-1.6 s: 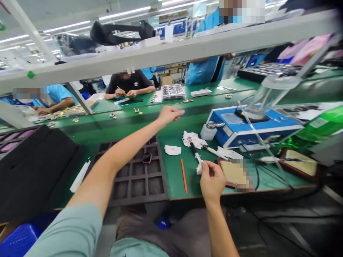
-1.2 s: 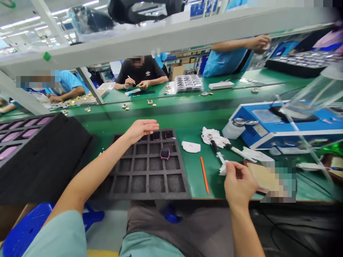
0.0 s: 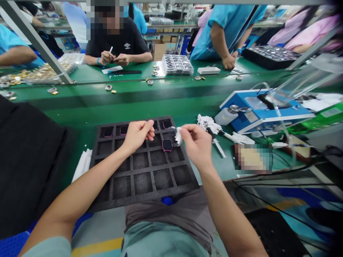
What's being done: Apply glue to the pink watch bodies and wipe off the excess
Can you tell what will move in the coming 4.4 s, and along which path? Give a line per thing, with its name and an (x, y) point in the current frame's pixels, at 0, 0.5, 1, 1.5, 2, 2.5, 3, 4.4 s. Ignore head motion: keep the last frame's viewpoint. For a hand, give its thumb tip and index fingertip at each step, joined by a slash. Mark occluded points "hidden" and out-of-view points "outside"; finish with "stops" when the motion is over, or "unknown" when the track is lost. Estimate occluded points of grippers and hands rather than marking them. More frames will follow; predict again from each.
white cleaning wipe: (178, 136) (150, 129) (154, 127) (156, 125) (155, 131) (162, 123) (163, 122) (153, 131)
left hand: (157, 122)/(154, 130) (149, 125)/(151, 130) (153, 126)/(150, 134) (153, 127)/(150, 134) (151, 118)/(151, 133) (135, 109)/(153, 123) (155, 126)/(153, 126) (159, 124)/(157, 131)
right hand: (181, 129)/(179, 130) (153, 123)/(151, 122) (161, 120)/(158, 122) (162, 119)/(158, 119) (157, 125)/(153, 126) (165, 118)/(163, 118) (166, 116)/(165, 116) (158, 125)/(154, 123)

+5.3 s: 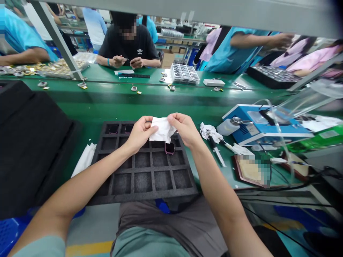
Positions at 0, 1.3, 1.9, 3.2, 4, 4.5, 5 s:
white cleaning wipe: (162, 129) (151, 130) (157, 129) (174, 120) (179, 143) stops
pink watch body: (170, 148) (170, 148) (170, 148) (170, 148) (172, 142) (175, 151) (176, 153)
left hand: (161, 126)/(155, 121) (156, 127)/(153, 129) (157, 122)/(154, 124) (165, 130)/(168, 128) (172, 153)/(172, 139) (175, 159)/(176, 146) (174, 161)/(176, 148)
right hand: (166, 118)/(168, 121) (155, 133)/(155, 121) (160, 130)/(159, 133) (175, 121)/(175, 123) (181, 143)/(179, 144) (180, 143)/(176, 145) (182, 143)/(179, 145)

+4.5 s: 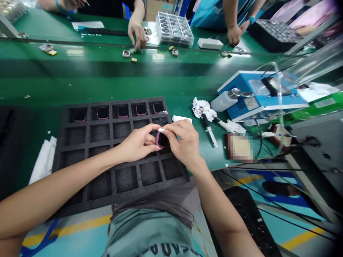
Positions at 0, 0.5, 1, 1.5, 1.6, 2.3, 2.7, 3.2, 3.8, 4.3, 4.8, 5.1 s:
white cleaning wipe: (161, 130) (164, 130) (162, 133) (155, 146) (156, 149) (156, 143) (171, 135) (169, 134) (165, 131) (170, 128) (173, 140) (163, 129)
left hand: (162, 149)/(163, 133) (161, 152)/(163, 135) (161, 153)/(163, 136) (161, 154)/(164, 138) (161, 154)/(164, 138) (162, 154)/(162, 138) (163, 150)/(160, 132) (164, 150)/(160, 130) (163, 151)/(161, 131) (163, 149)/(160, 129) stops
right hand: (166, 130)/(162, 132) (169, 129)/(166, 132) (165, 134)/(161, 136) (160, 142)/(157, 144) (159, 144)/(156, 146) (160, 141)/(157, 143) (175, 135)/(171, 137) (173, 135)/(167, 137) (170, 132)/(165, 134) (175, 131)/(169, 133) (177, 142)/(173, 143) (168, 132)/(164, 134)

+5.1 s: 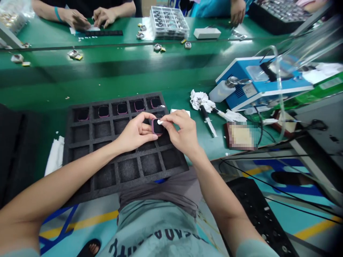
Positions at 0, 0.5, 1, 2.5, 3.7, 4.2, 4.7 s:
white cleaning wipe: (160, 122) (163, 130) (162, 121) (165, 132) (166, 133) (170, 141) (163, 125)
right hand: (165, 124)/(161, 126) (166, 126)/(162, 129) (166, 125)/(163, 128) (168, 129)/(167, 131) (166, 128)/(166, 131) (170, 135)/(169, 138) (167, 125)/(163, 127)

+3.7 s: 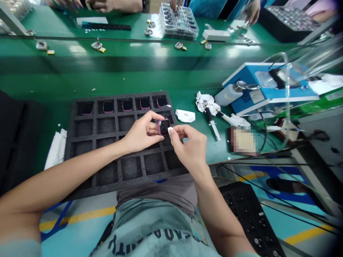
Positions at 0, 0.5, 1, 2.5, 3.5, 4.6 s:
white cleaning wipe: (170, 131) (174, 140) (168, 123) (168, 124) (165, 135) (168, 132)
left hand: (163, 141)/(162, 123) (164, 136)/(158, 116) (165, 139)/(161, 118) (165, 137)/(161, 118) (164, 135)/(161, 117) (164, 135)/(160, 115)
right hand: (171, 126)/(170, 129) (175, 133)/(173, 137) (173, 123)/(168, 125) (173, 125)/(167, 128) (171, 132)/(166, 134) (173, 132)/(168, 133)

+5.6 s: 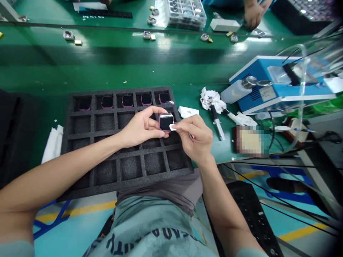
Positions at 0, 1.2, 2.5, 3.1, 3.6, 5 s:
white cleaning wipe: (172, 127) (178, 126) (172, 135) (170, 148) hidden (174, 121)
pink watch body: (166, 122) (170, 128) (169, 127) (168, 135) (156, 125) (159, 128)
left hand: (167, 137)/(166, 116) (170, 144)/(170, 122) (168, 142)/(169, 122) (171, 152)/(172, 129) (169, 136)/(154, 115) (171, 141)/(155, 120)
right hand: (178, 127)/(171, 129) (183, 125)/(178, 126) (179, 137)/(175, 137) (182, 150)/(176, 144) unknown

